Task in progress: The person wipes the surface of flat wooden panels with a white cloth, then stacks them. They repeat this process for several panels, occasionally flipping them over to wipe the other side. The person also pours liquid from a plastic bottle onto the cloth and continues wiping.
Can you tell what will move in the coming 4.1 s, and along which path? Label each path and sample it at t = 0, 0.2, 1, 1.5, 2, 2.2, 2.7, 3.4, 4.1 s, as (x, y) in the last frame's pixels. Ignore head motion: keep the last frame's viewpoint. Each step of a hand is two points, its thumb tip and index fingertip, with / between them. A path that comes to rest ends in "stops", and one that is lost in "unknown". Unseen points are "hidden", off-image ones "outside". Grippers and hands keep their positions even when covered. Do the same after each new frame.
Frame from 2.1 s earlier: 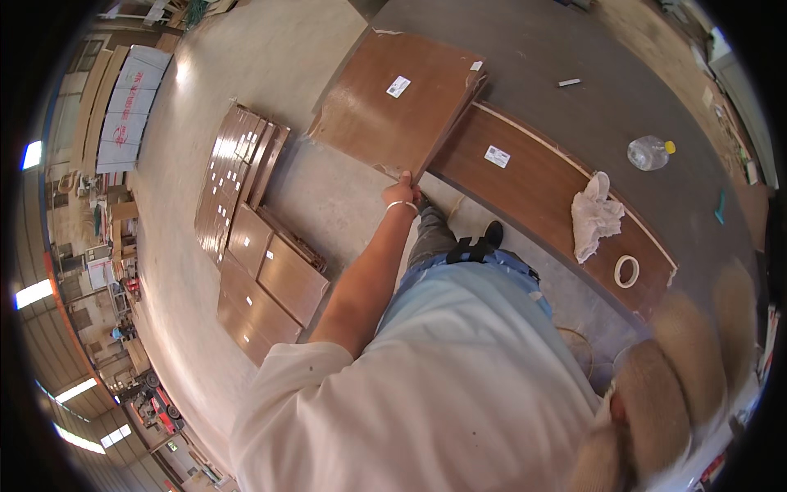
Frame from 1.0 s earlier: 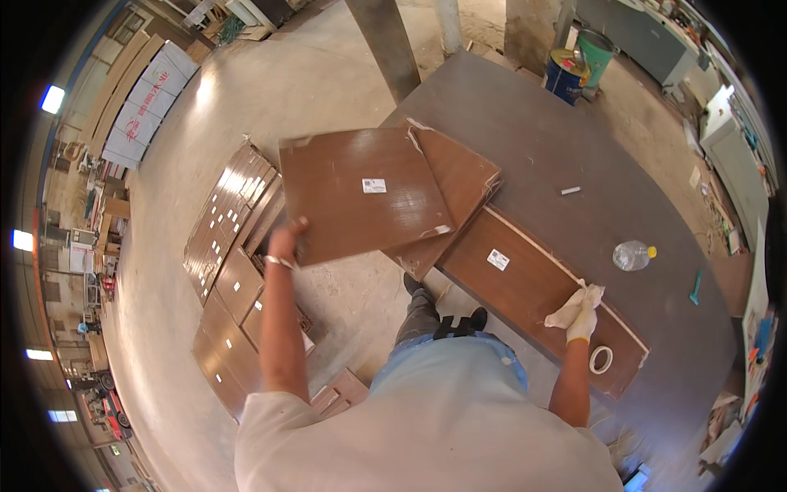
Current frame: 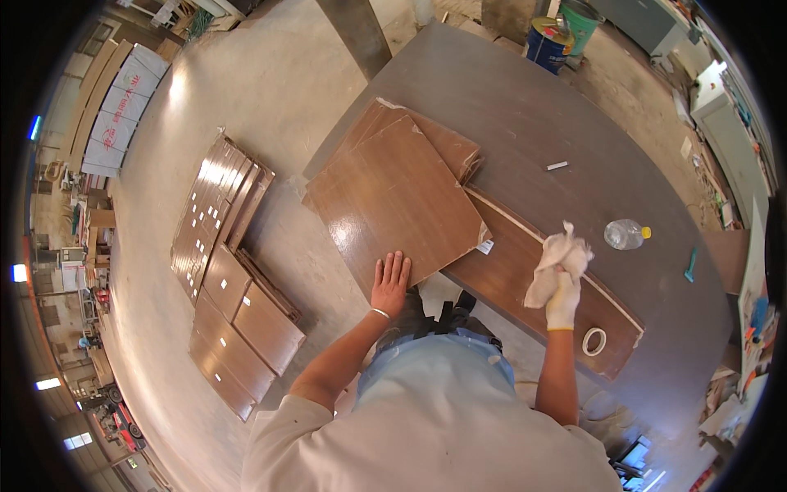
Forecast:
white cloth: (559, 261) (487, 212) (327, 205) (327, 181) (389, 174) (364, 279) (372, 298) (462, 232) (569, 204)
left hand: (404, 282)/(406, 257) (408, 281)/(401, 252) (406, 244)/(394, 218) (407, 238)/(394, 214) (358, 185)/(359, 169) (366, 181)/(364, 160) (360, 191)/(355, 158) (350, 189)/(350, 159) (347, 194)/(347, 161)
right hand: (555, 270)/(558, 258) (468, 246)/(482, 219) (344, 192)/(335, 180) (351, 190)/(341, 180) (393, 206)/(388, 187) (381, 284)/(361, 273) (400, 301)/(390, 289) (471, 226)/(481, 210) (530, 213)/(542, 208)

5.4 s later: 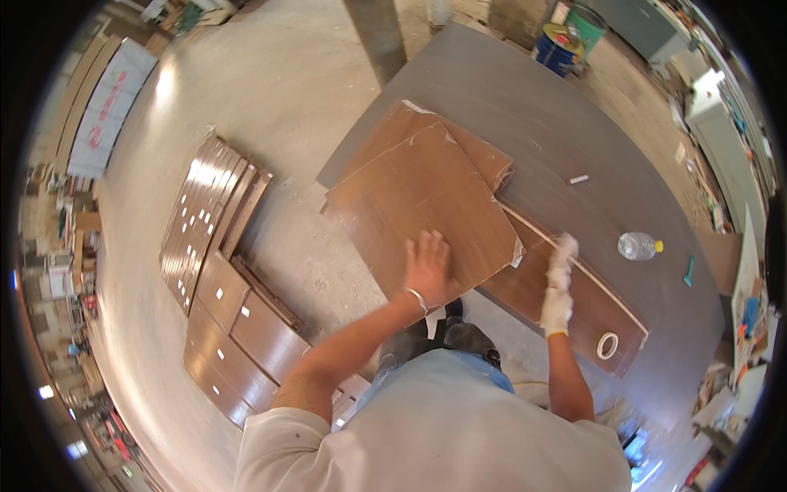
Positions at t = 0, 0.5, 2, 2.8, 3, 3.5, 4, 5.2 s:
white cloth: (562, 261) (527, 303) (309, 302) (289, 307) (289, 310) (283, 316) (318, 327) (343, 462)
square brown wooden panel: (424, 215) (428, 217) (250, 349) (263, 331) stops
left hand: (445, 272)/(439, 237) (463, 268)/(460, 237) (272, 377)/(271, 372) (264, 356)/(263, 361) (277, 359)/(269, 366) (291, 357)/(297, 361) (337, 346)/(342, 346) (378, 386)/(378, 388)
right hand: (541, 292)/(546, 293) (532, 310)/(527, 306) (297, 285)/(303, 288) (280, 298)/(284, 298) (280, 300)/(284, 300) (275, 309)/(278, 309) (316, 326)/(324, 323) outside

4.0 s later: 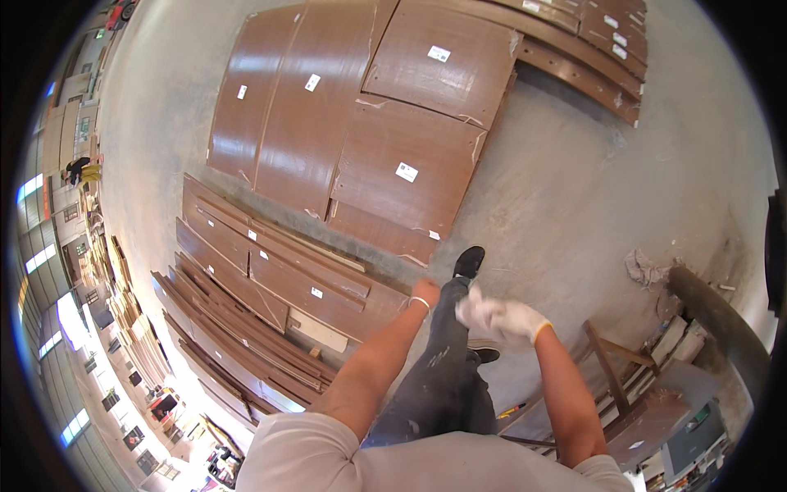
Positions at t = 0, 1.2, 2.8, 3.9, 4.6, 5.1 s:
white cloth: (482, 312) outside hidden hidden outside outside
left hand: (434, 284)/(433, 285) (404, 349)/(400, 346) (416, 344)/(414, 340) (414, 353)/(413, 346) (565, 474)/(574, 465) unknown
right hand: (489, 320)/(488, 315) outside unknown

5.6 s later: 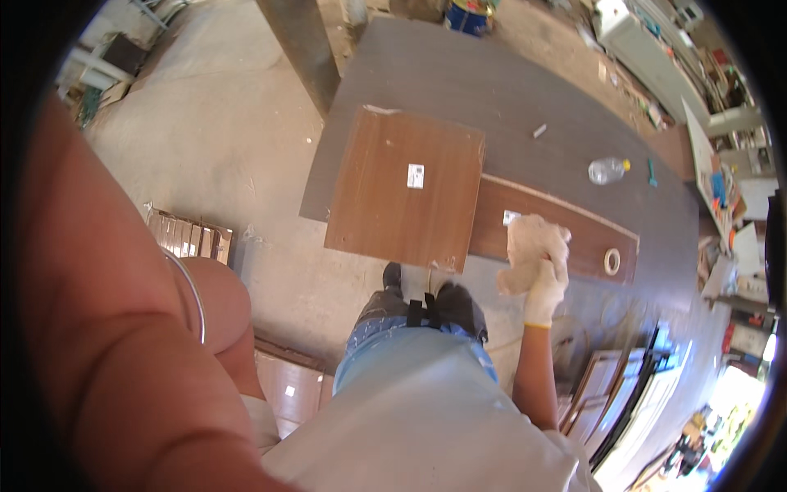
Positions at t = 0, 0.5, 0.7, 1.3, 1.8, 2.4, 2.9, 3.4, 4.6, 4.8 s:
white cloth: (531, 250) (435, 226) (466, 159) (327, 150) (345, 154) (395, 248) (321, 240) (405, 273) (344, 176) (326, 302)
right hand: (539, 262)/(546, 246) (432, 263)/(430, 240) (455, 187)/(461, 165) (341, 151)/(333, 141) (349, 163)/(346, 158) (424, 272)/(408, 255) (324, 264)/(320, 255) (447, 280)/(432, 274) (353, 207)/(350, 185) (350, 309)/(342, 298)

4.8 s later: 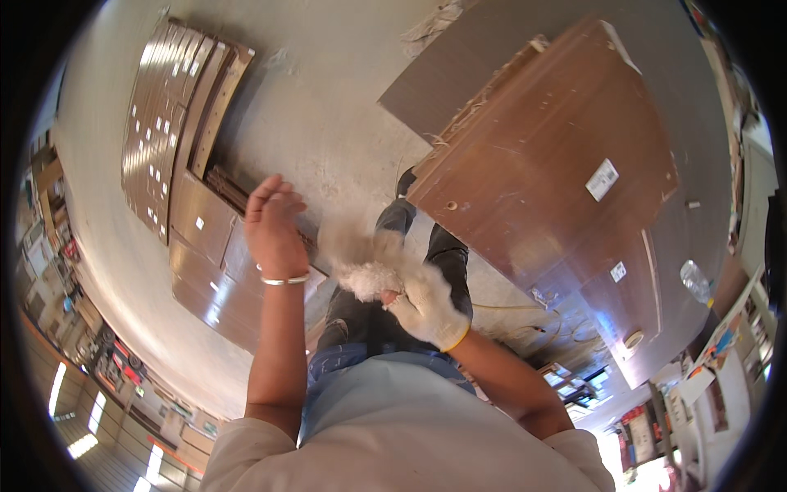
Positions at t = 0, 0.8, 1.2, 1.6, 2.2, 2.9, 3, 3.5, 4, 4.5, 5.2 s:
white cloth: (360, 258) (544, 267) (545, 209) (669, 147) (474, 334) (554, 269) (552, 257) (436, 234) (494, 308) (524, 214) (647, 118)
square brown wooden panel: (559, 172) (559, 172) (559, 172) (559, 172) (559, 172) (546, 116) (546, 109) (632, 75) (601, 250) (558, 180) (558, 180)
left hand: (278, 193)/(281, 175) (508, 133)/(533, 99) (450, 225)/(498, 183) (445, 189)/(489, 181) (444, 175)/(486, 159) (433, 88)/(421, 74) (434, 76)/(421, 64) unknown
right hand: (394, 289)/(387, 261) (523, 285)/(537, 273) (531, 250)/(551, 232) (652, 154)/(661, 149) (473, 338)/(477, 330) (549, 271)/(545, 264) (545, 258)/(542, 255) (463, 230)/(462, 214) (502, 320)/(503, 306) (490, 253)/(514, 231) (604, 111)/(645, 113)

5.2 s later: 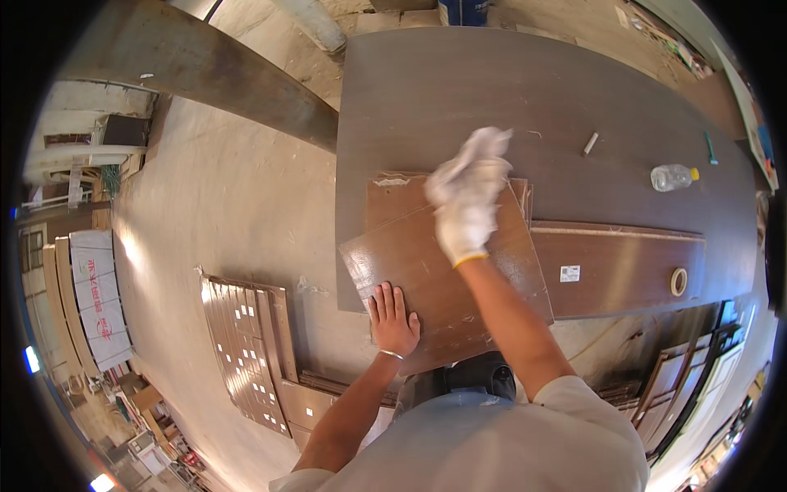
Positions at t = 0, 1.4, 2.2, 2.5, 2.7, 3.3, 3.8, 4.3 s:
white cloth: (470, 170) (376, 347) (393, 391) (515, 288) (390, 313) (499, 202) (445, 326) (640, 301)
left hand: (413, 314)/(394, 288) (342, 358)/(343, 351) (389, 305)/(390, 284) (397, 313)/(388, 284) (389, 323)/(386, 289) unknown
right hand: (443, 206)/(462, 172) (398, 358)/(384, 345) (427, 396)/(419, 390) (490, 314)/(496, 305) (425, 330)/(415, 312) (485, 235)/(491, 219) (447, 346)/(447, 330) (618, 315)/(623, 303)

